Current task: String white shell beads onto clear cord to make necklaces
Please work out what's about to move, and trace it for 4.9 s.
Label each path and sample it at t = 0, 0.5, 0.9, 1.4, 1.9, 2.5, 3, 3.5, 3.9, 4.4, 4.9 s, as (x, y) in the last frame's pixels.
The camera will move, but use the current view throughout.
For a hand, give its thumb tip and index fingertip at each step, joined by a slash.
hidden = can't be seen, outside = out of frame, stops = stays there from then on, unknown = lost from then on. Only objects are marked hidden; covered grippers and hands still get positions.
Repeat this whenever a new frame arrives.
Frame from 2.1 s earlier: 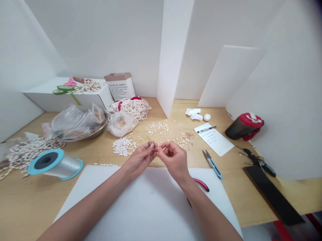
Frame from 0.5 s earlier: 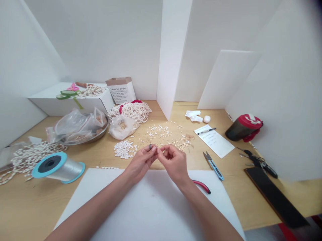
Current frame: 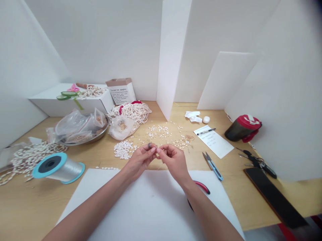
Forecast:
clear cord with strung shell beads: (157, 150) (156, 150) (153, 149) (134, 151) (149, 153) (156, 155) (159, 156) (169, 149) (164, 149) (138, 150) (138, 160)
left hand: (156, 149)/(157, 148) (156, 149)/(156, 150) (151, 146)/(150, 147) (97, 136)/(95, 139) (146, 152)/(147, 150) (154, 153)/(154, 154) (158, 156)/(159, 151) (157, 158)/(158, 160) (142, 162)/(144, 166) (66, 166)/(75, 164) (63, 165)/(54, 166)
right hand: (158, 149)/(158, 152) (158, 149)/(157, 151) (157, 152)/(157, 153) (154, 159)/(153, 160) (161, 158)/(154, 152) (162, 156)/(160, 159) (161, 157)/(161, 159) (187, 141)/(186, 141) (187, 137)/(186, 137) (186, 139)/(186, 139) (192, 146)/(192, 147)

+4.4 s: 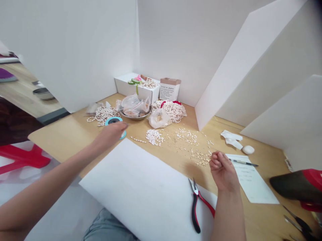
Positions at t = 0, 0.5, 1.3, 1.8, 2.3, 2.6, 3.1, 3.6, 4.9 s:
clear cord with strung shell beads: (169, 141) (164, 149) (165, 153) (167, 153) (167, 152) stops
left hand: (122, 126)/(126, 128) (121, 125)/(116, 124) (129, 137)/(132, 135) (134, 139)/(134, 142) (137, 141)/(137, 142) (138, 140)/(137, 142) (138, 140)/(138, 142) (142, 142)/(141, 144) (133, 138)/(133, 139)
right hand: (217, 154)/(216, 154) (221, 164)/(220, 165) (228, 172)/(228, 172) (222, 167)/(221, 168) (221, 166)/(221, 166) (224, 166)/(223, 166) (226, 165)/(226, 166) (227, 165)/(227, 167) (228, 166)/(228, 168)

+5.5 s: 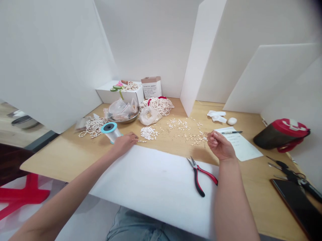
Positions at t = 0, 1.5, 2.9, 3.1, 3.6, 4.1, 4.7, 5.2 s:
left hand: (137, 140)/(137, 141) (159, 129)/(158, 130) (165, 141)/(164, 139) (165, 140)/(163, 138) (166, 141)/(163, 139) (166, 143)/(164, 139) (164, 143)/(165, 136) (162, 140)/(164, 138)
right hand: (213, 135)/(215, 137) (178, 136)/(177, 138) (171, 138)/(168, 139) (171, 139)/(168, 140) (170, 140)/(168, 142) (170, 140)/(168, 142) (168, 139)/(167, 145) (165, 144)/(165, 146)

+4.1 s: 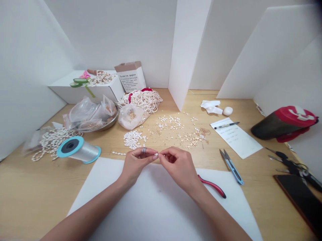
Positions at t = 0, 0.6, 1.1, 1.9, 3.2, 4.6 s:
clear cord with strung shell beads: (158, 155) (157, 157) (155, 161) (158, 157) (159, 145) (178, 161)
left hand: (157, 157)/(154, 152) (154, 158)/(154, 148) (151, 154)/(154, 150) (158, 160)/(160, 153) (140, 146)/(142, 146) (142, 138)/(141, 136)
right hand: (161, 156)/(159, 158) (159, 156)/(158, 161) (156, 162)/(156, 163) (161, 155)/(158, 153) (182, 139)/(184, 138) (241, 198)/(226, 188)

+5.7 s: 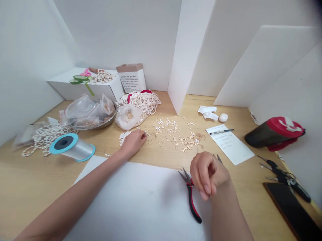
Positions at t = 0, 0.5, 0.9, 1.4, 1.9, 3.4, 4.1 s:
clear cord with strung shell beads: (174, 174) (159, 145) (161, 145) (161, 146) (161, 146) (154, 145) (160, 145)
left hand: (146, 137)/(145, 140) (156, 138)/(155, 140) (157, 142)/(158, 138) (158, 143)/(157, 138) (158, 143)/(157, 139) (142, 133)/(142, 130) (140, 137)/(139, 140)
right hand: (213, 197)/(208, 192) (162, 146)/(161, 146) (166, 146)/(162, 145) (165, 147)/(162, 147) (165, 148)/(162, 149) (164, 145)/(162, 148) (165, 145)/(164, 151)

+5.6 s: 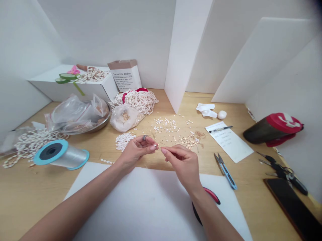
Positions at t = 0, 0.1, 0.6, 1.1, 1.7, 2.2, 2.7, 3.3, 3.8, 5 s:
left hand: (156, 148)/(152, 144) (157, 148)/(152, 144) (158, 150)/(156, 146) (159, 150)/(157, 147) (159, 149)/(155, 141) (159, 148)/(154, 141) (160, 148)/(160, 145) (157, 147)/(158, 151) (159, 148)/(158, 146) (159, 149)/(157, 144)

